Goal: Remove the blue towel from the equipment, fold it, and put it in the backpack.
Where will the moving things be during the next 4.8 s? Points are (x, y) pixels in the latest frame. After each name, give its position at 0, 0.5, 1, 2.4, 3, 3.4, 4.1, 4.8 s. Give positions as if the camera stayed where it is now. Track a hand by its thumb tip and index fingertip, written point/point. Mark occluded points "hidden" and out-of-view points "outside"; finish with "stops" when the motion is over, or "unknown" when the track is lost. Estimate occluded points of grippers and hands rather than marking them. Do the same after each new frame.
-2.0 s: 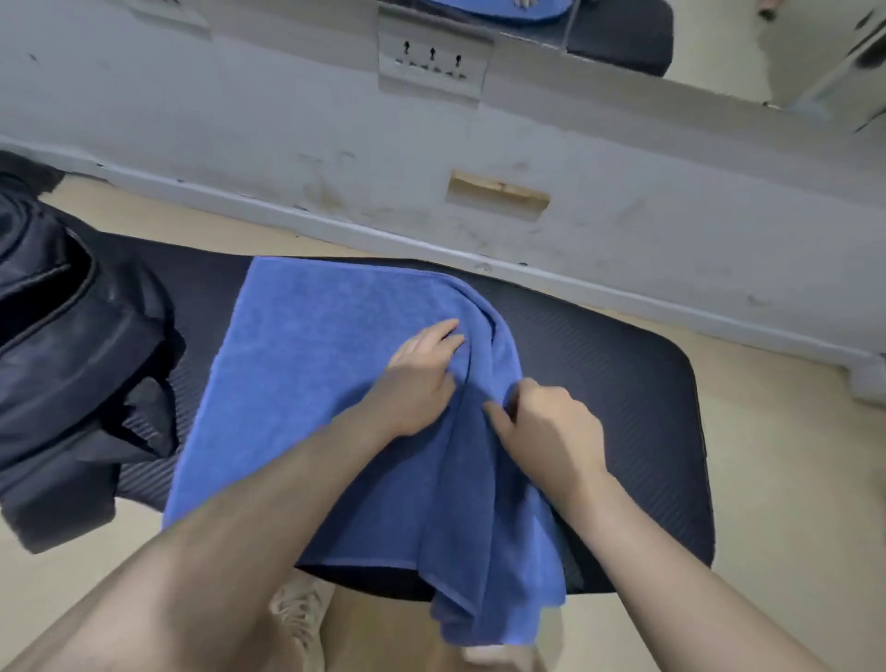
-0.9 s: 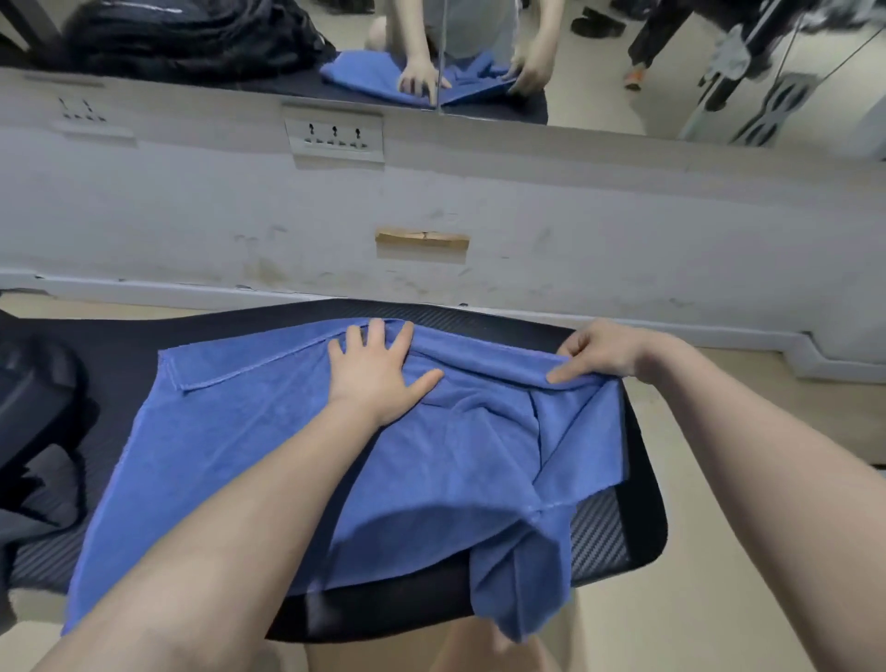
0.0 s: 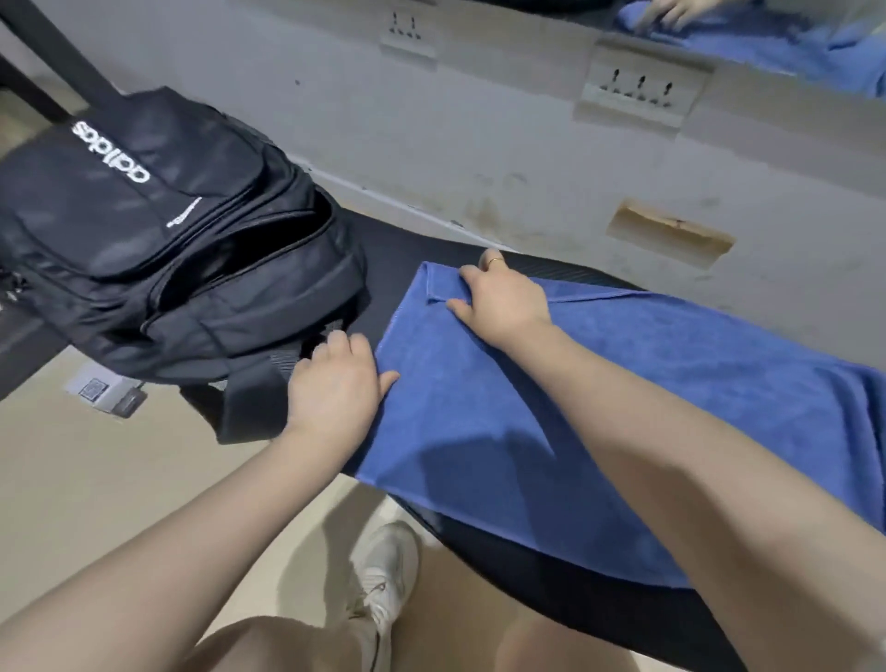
blue towel: (595, 436) (557, 407) (594, 426) (643, 469) (594, 450) (547, 442) (488, 426) (657, 501)
left hand: (384, 407)/(344, 384) (301, 337)/(314, 305) (740, 603)/(759, 588) (633, 527)/(580, 408) (336, 412)/(324, 408) (353, 383)/(339, 388) (283, 308)/(279, 316) (645, 454)/(625, 452)
right hand: (453, 294)/(470, 280) (474, 235)/(476, 191) outside/(859, 400) (713, 409)/(746, 368) (432, 308)/(421, 311) (434, 276)/(417, 266) (428, 225)/(413, 214) (672, 285)/(705, 287)

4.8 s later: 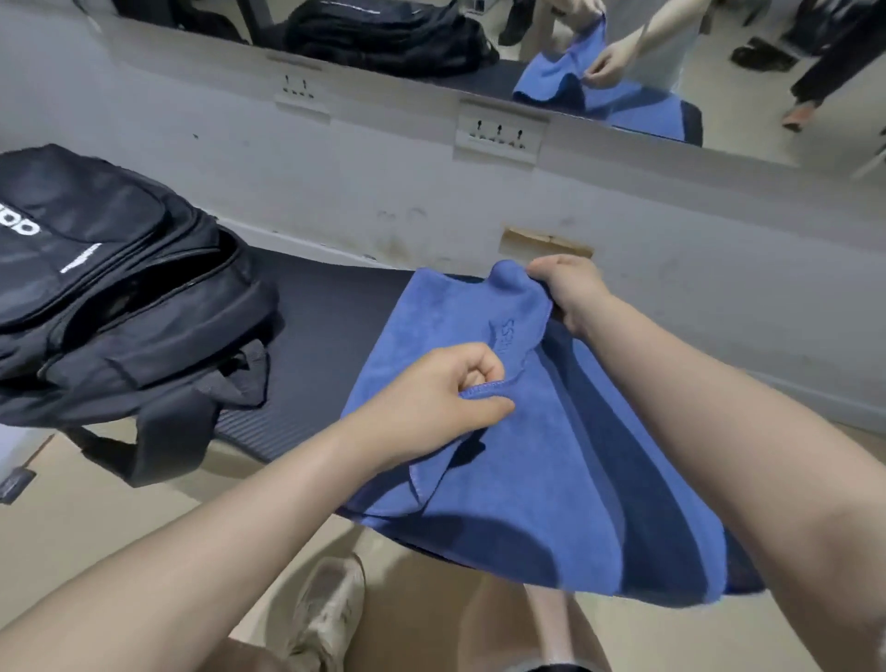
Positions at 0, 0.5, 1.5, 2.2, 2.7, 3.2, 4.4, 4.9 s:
blue towel: (526, 436) (589, 429) (553, 442) (521, 405) (533, 402) (549, 403) (544, 430) (538, 431)
left hand: (509, 399)/(491, 397) (769, 540)/(761, 535) (484, 296)/(472, 298) (471, 310)/(455, 272) (473, 519)/(456, 456) (416, 480)/(429, 437) (490, 428)/(454, 351) (518, 403)/(501, 337)
right hand: (532, 280)/(550, 277) (716, 364)/(728, 358) (676, 330)/(681, 333) (663, 335)/(646, 333) (645, 433)/(677, 445) (661, 412)/(694, 433) (677, 425)/(679, 423) (570, 398)/(581, 351)

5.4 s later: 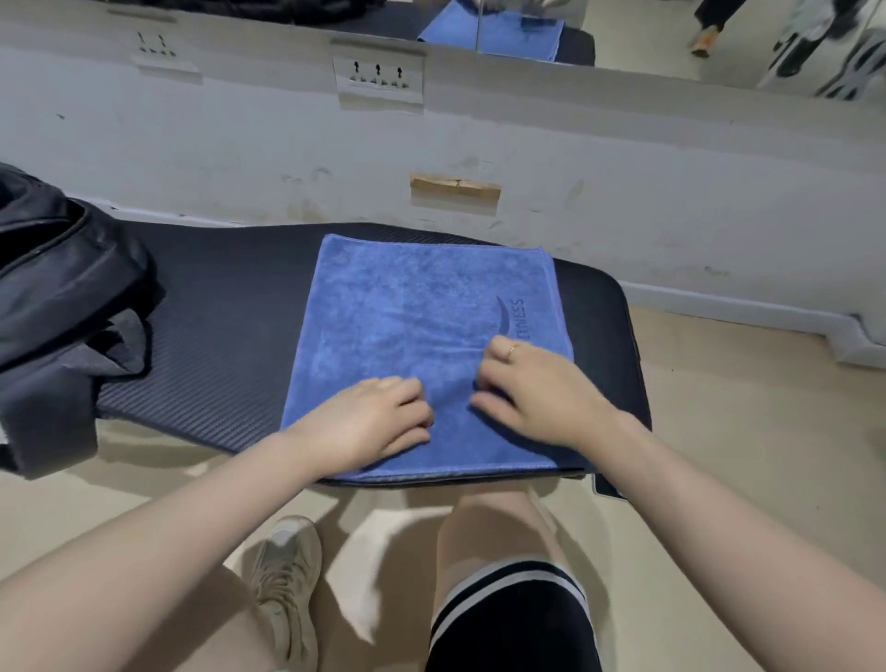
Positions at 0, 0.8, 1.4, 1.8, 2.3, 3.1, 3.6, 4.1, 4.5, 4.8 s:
blue towel: (435, 346) (441, 348) (439, 373) (438, 343) (442, 338) (439, 340) (436, 335) (439, 337) (430, 334) (425, 333)
left hand: (429, 430)/(420, 423) (393, 458)/(374, 441) (334, 401)/(347, 408) (320, 279)/(323, 291) (334, 281)/(326, 261) (402, 367)/(359, 300) (395, 347)/(344, 287) (399, 353)/(342, 283) (474, 337)/(450, 279) (503, 361)/(494, 305)
right hand: (471, 393)/(492, 387) (516, 421)/(525, 426) (562, 384)/(534, 382) (534, 280)/(550, 302) (549, 265)/(563, 273) (538, 314)/(565, 325) (545, 271)/(562, 266) (518, 306)/(540, 272) (542, 334)/(566, 327) (526, 325)/(531, 325)

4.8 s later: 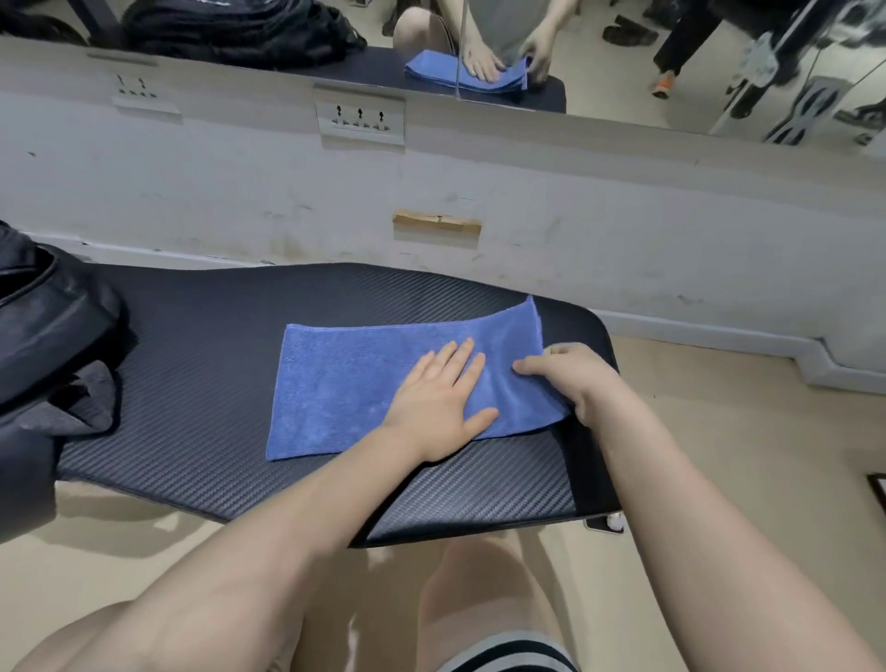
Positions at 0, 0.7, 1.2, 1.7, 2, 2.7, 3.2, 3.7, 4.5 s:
blue towel: (413, 381) (380, 384) (390, 378) (414, 367) (418, 374) (400, 395) (174, 462) outside outside
black Adidas backpack: (48, 346) (48, 346) (48, 346) (48, 346) (48, 346) (48, 346) (48, 346) outside outside
left hand: (492, 404)/(481, 346) (313, 382)/(258, 389) (369, 357)/(350, 352) (442, 400)/(430, 381) (444, 414)/(369, 332) (388, 440)/(386, 396) (132, 487)/(99, 430) outside outside
right hand: (514, 368)/(519, 368) (419, 337)/(410, 333) (383, 402)/(396, 334) (440, 338)/(435, 299) (420, 374)/(405, 331) (416, 365)/(404, 379) (118, 475)/(86, 414) outside outside

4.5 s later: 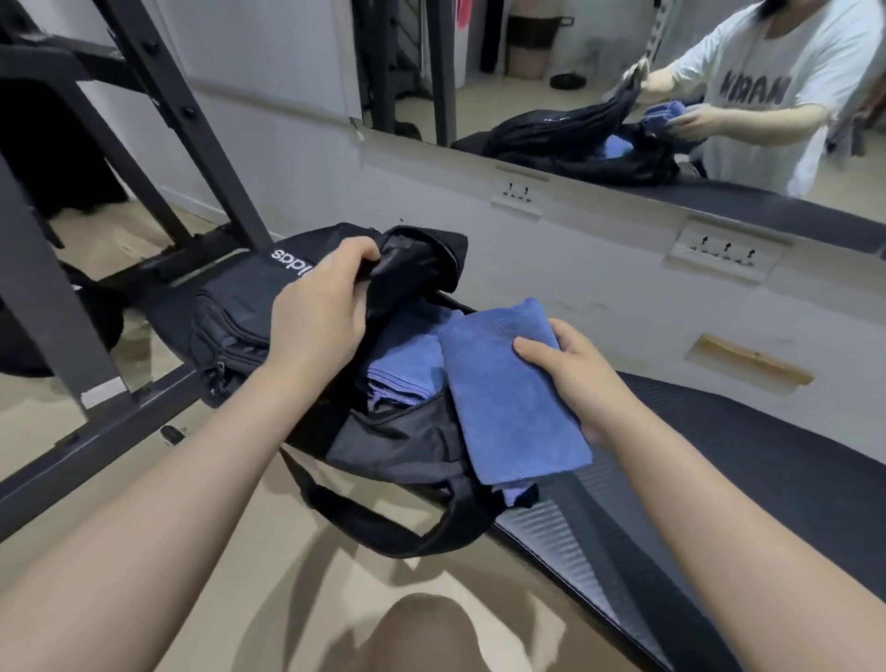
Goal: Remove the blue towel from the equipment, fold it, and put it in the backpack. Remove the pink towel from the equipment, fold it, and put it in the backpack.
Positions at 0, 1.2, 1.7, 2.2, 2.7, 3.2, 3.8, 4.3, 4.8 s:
blue towel: (512, 395) (396, 393) hidden hidden hidden hidden hidden hidden hidden
black Adidas backpack: (339, 346) (354, 346) (369, 344) stops
left hand: (361, 274)/(370, 244) (375, 340)/(388, 304) (449, 421)/(445, 374) unknown
right hand: (512, 338)/(506, 334) (397, 401)/(394, 371) (569, 418)/(566, 417) unknown

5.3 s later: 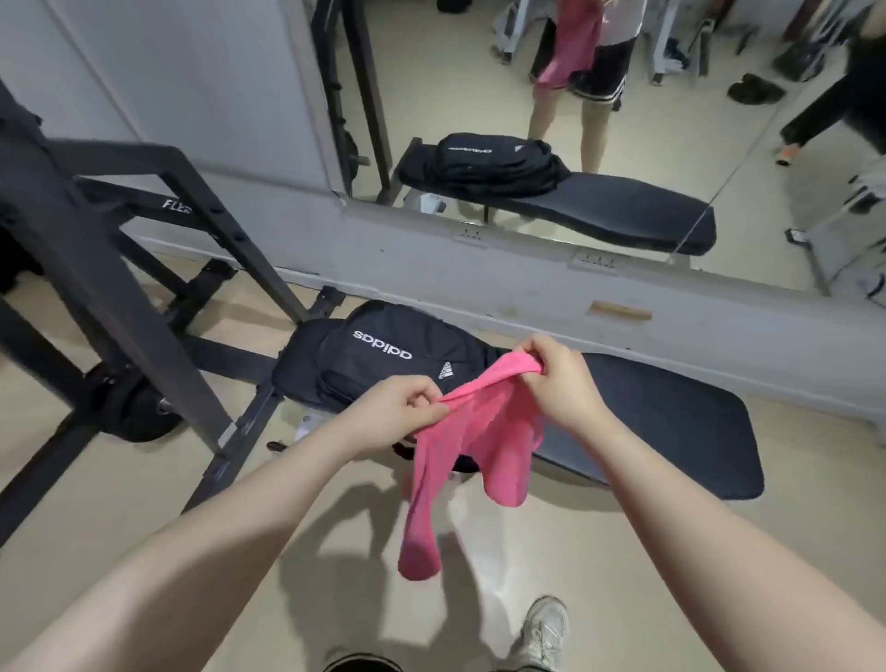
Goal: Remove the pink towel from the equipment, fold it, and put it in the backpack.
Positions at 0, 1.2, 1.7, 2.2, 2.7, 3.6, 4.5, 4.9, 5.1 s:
pink towel: (478, 430) (624, 438) (627, 452) (593, 434) (580, 438) (604, 439) (609, 426) (633, 425) (635, 427)
left hand: (448, 412)/(440, 418) (597, 364)/(591, 356) (549, 414)/(543, 407) (538, 360)/(535, 348) (645, 423)/(641, 413) (651, 418)/(636, 408) (549, 353)/(544, 353) (556, 398)/(554, 398) (548, 397)/(545, 400)
right hand: (525, 367)/(511, 363) (684, 382)/(692, 377) (571, 394)/(563, 384) (575, 369)/(563, 352) (699, 418)/(698, 422) (666, 396)/(662, 389) (550, 345)/(542, 347) (577, 339)/(589, 341) (606, 356)/(597, 346)

